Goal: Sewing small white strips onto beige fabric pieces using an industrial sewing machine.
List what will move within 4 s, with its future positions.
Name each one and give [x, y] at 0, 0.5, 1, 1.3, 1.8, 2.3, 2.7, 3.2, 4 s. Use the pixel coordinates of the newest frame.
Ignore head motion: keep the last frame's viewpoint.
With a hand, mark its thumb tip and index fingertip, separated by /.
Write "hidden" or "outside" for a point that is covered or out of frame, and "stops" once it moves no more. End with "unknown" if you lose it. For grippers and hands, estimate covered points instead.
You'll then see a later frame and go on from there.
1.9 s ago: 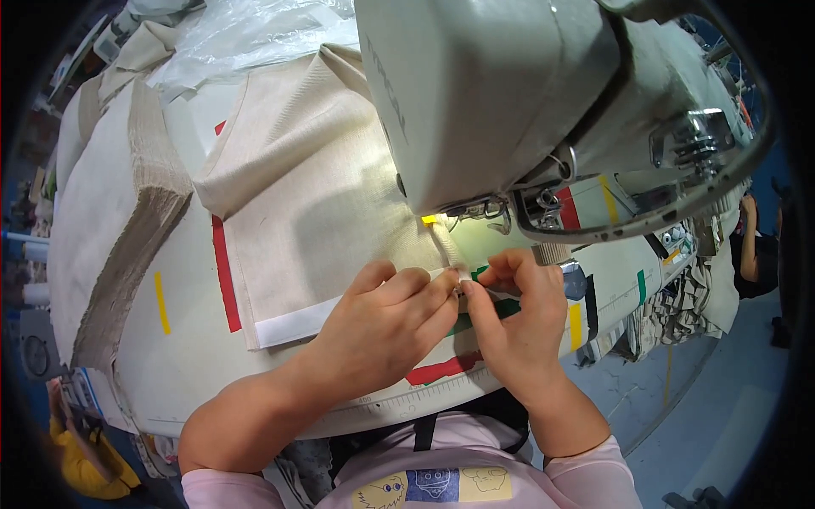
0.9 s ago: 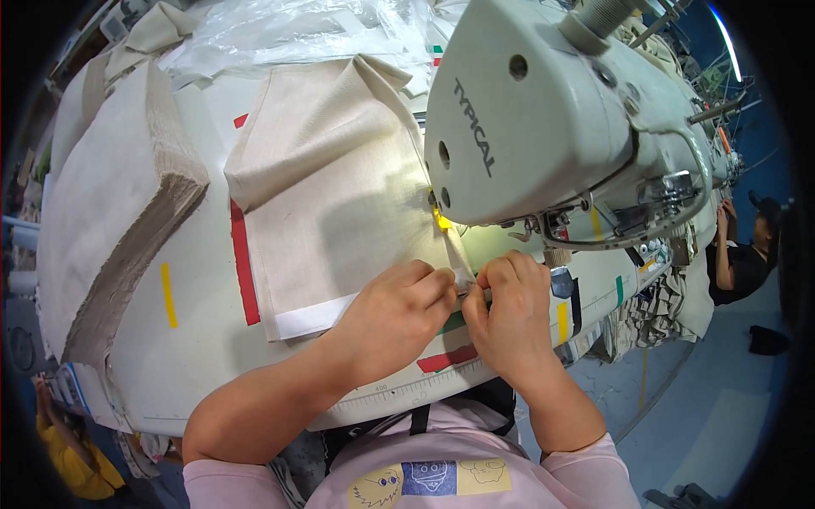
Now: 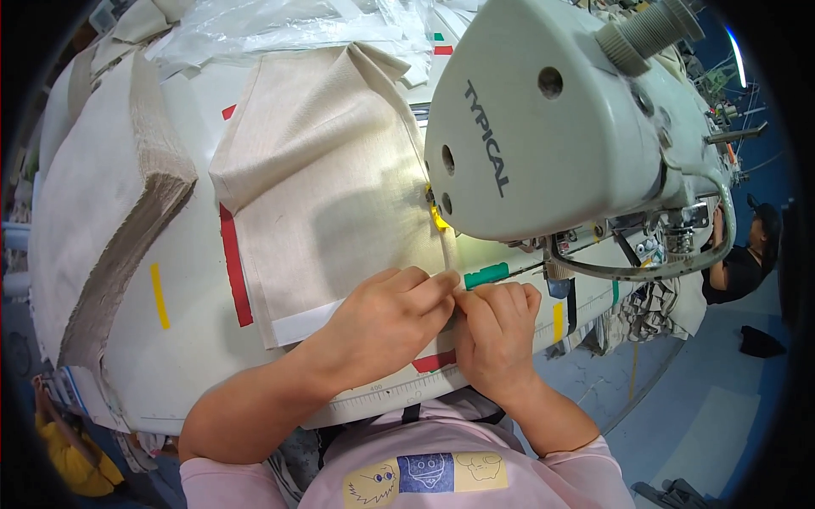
beige fabric piece with white strip: [331, 197] [329, 200] [329, 205] [325, 210] [325, 212] [325, 207] [314, 203] [308, 206] [287, 184]
left hand: [424, 323]/[444, 299] [413, 322]/[441, 289] [424, 317]/[433, 291] [422, 317]/[434, 296] [412, 310]/[447, 287] [412, 311]/[449, 288] [407, 294]/[425, 255] [408, 324]/[443, 289] [394, 287]/[432, 251]
right hand: [464, 315]/[461, 295] [477, 316]/[467, 293] [465, 313]/[459, 290] [461, 320]/[457, 292] [469, 316]/[467, 291] [465, 319]/[460, 292] [463, 321]/[459, 294] [464, 321]/[461, 296] [463, 286]/[456, 261]

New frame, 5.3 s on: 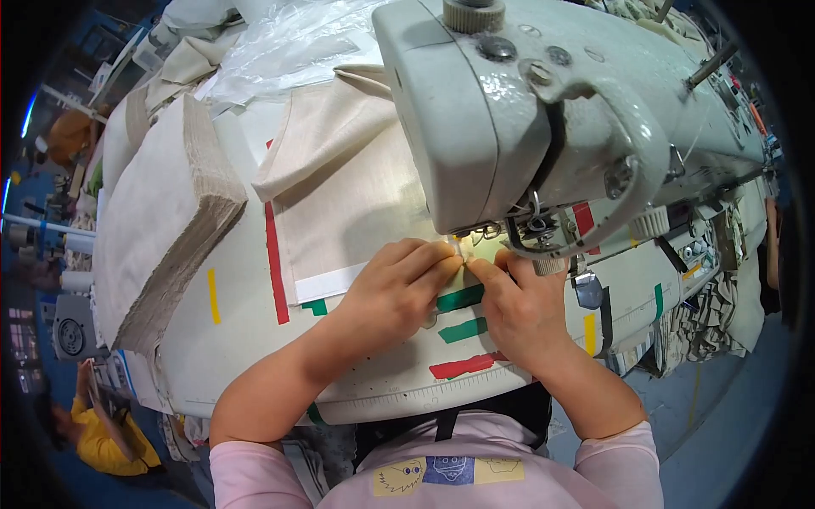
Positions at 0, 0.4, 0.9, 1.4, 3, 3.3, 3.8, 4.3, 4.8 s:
beige fabric piece with white strip: [354, 188] [352, 190] [351, 191] [349, 174] [351, 156] stops
left hand: [435, 293]/[460, 261] [435, 296]/[455, 262] [432, 303]/[459, 264] [419, 287]/[444, 258] [401, 253]/[433, 230] [403, 250]/[432, 229] [405, 259]/[428, 238] [408, 268]/[431, 247] [412, 265]/[432, 246]
right hand: [492, 287]/[476, 259] [498, 287]/[478, 266] [498, 291]/[477, 265] [498, 279]/[480, 262] [531, 232]/[532, 210] [525, 233]/[528, 221] [520, 233]/[543, 183] [521, 229]/[538, 180] [525, 224]/[519, 210]

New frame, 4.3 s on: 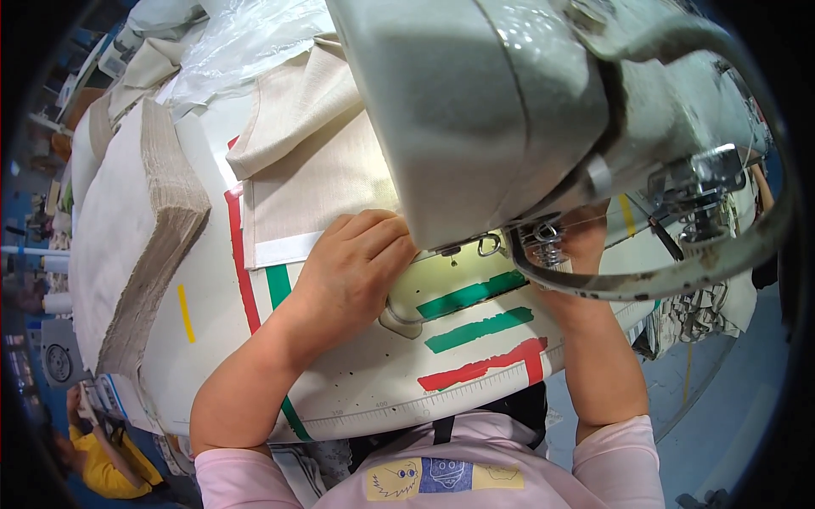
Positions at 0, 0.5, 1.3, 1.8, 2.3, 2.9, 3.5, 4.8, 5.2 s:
beige fabric piece with white strip: [318, 155] [317, 155] [320, 152] [365, 327] [362, 333] [364, 339] [360, 335] [352, 326] [352, 307]
left hand: [387, 271]/[410, 247] [391, 268]/[411, 246] [372, 262]/[389, 239] [430, 442]/[458, 404] [428, 314]/[439, 255] [431, 330]/[444, 266] [424, 317]/[434, 256] [457, 380]/[480, 341] [454, 387]/[477, 338]
right hand: [508, 221]/[527, 168] [513, 216]/[507, 201] [515, 224]/[509, 210] [519, 219]/[520, 220] [513, 226]/[513, 209] [513, 225]/[514, 193] [518, 229]/[519, 213] [501, 395]/[492, 387] [489, 378]/[481, 362]

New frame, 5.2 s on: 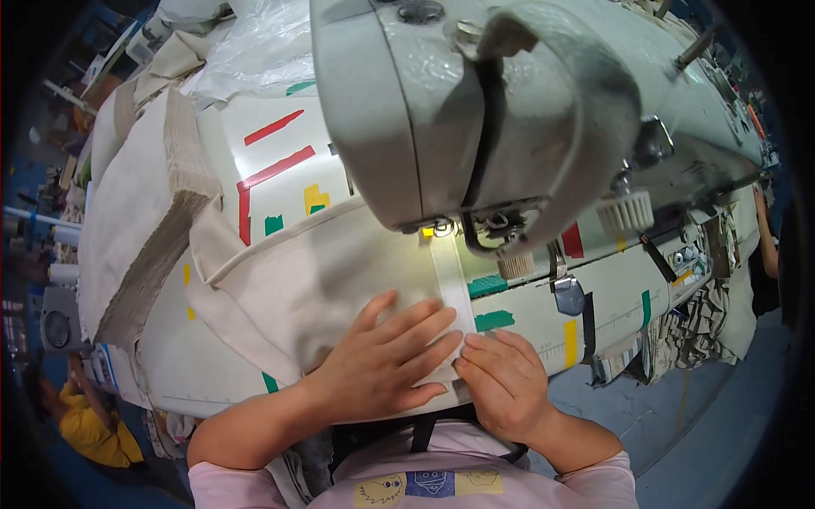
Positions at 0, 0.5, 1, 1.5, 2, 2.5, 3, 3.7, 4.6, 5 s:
beige fabric piece with white strip: [344, 299] [306, 258] [270, 240] [260, 222] [289, 199] [310, 189] stops
left hand: [436, 387]/[460, 339] [418, 344]/[438, 296] [402, 318]/[414, 275] [390, 286]/[401, 269] [396, 268]/[409, 243] [392, 273]/[406, 235] [397, 274]/[406, 234] [399, 285]/[410, 244] [398, 274]/[405, 233] [398, 277]/[403, 240]
right hand: [469, 380]/[462, 362] [465, 335]/[456, 311] [447, 322]/[432, 286] [440, 302]/[450, 287] [442, 287]/[447, 265] [442, 285]/[454, 256] [464, 263]/[462, 245] [486, 247]/[484, 242] [490, 252]/[487, 242] [507, 233]/[487, 225]

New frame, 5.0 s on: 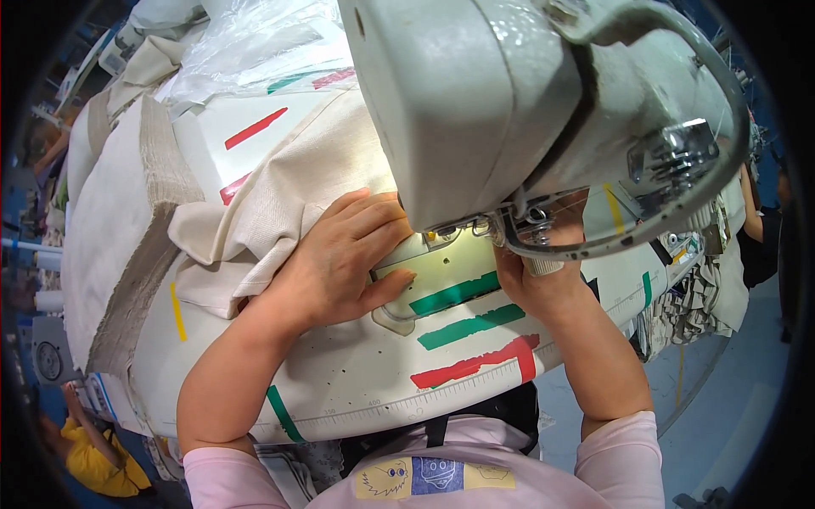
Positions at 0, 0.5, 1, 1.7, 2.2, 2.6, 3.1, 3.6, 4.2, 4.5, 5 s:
beige fabric piece with white strip: [306, 191] [291, 199] [248, 368] [263, 504] [271, 503] hidden hidden hidden hidden hidden hidden
plain beige fabric piece: [110, 219] [110, 219] [110, 219] [110, 219] [110, 219] [102, 238] [98, 232] [95, 238] [90, 241] [85, 236] [81, 243]
left hand: [401, 279]/[404, 240] [383, 256]/[374, 190] [353, 415]/[320, 362] outside [211, 456]/[198, 447] [160, 209]/[149, 205] [155, 201]/[153, 204] [162, 206]/[161, 213] [131, 186]/[132, 191] [130, 199]/[130, 205] [108, 191]/[108, 198]
right hand: [511, 226]/[492, 220] [509, 256]/[508, 242] [388, 412]/[360, 380] [293, 469]/[287, 466] [353, 441]/[345, 434] [399, 429]/[394, 421] [403, 421]/[399, 411] stops

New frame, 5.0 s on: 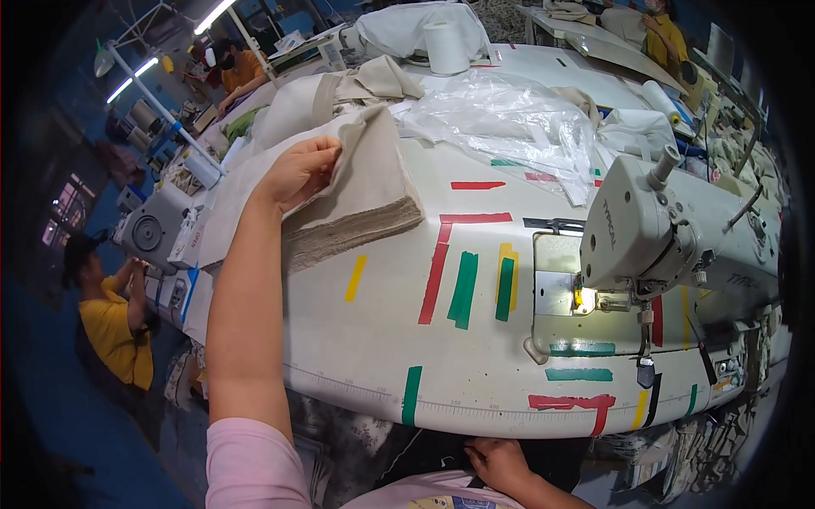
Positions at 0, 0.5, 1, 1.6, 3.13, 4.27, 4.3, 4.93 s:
plain beige fabric piece: [280, 172] [281, 174] [286, 175] [289, 179] [455, 351] [489, 352] [489, 352] [483, 370]
left hand: [341, 154]/[339, 158] [344, 159]/[343, 163] [348, 159]/[343, 165] [367, 179]/[368, 180] [404, 400]/[385, 347] [550, 277]/[548, 275] [550, 276]/[548, 275] [540, 364]/[560, 316]
right hand: [465, 453]/[467, 444] [466, 450]/[467, 442] [464, 449]/[466, 440] [465, 450]/[466, 440] [485, 477]/[487, 468] [559, 385]/[567, 360] [560, 388]/[566, 361] [543, 449]/[555, 408]

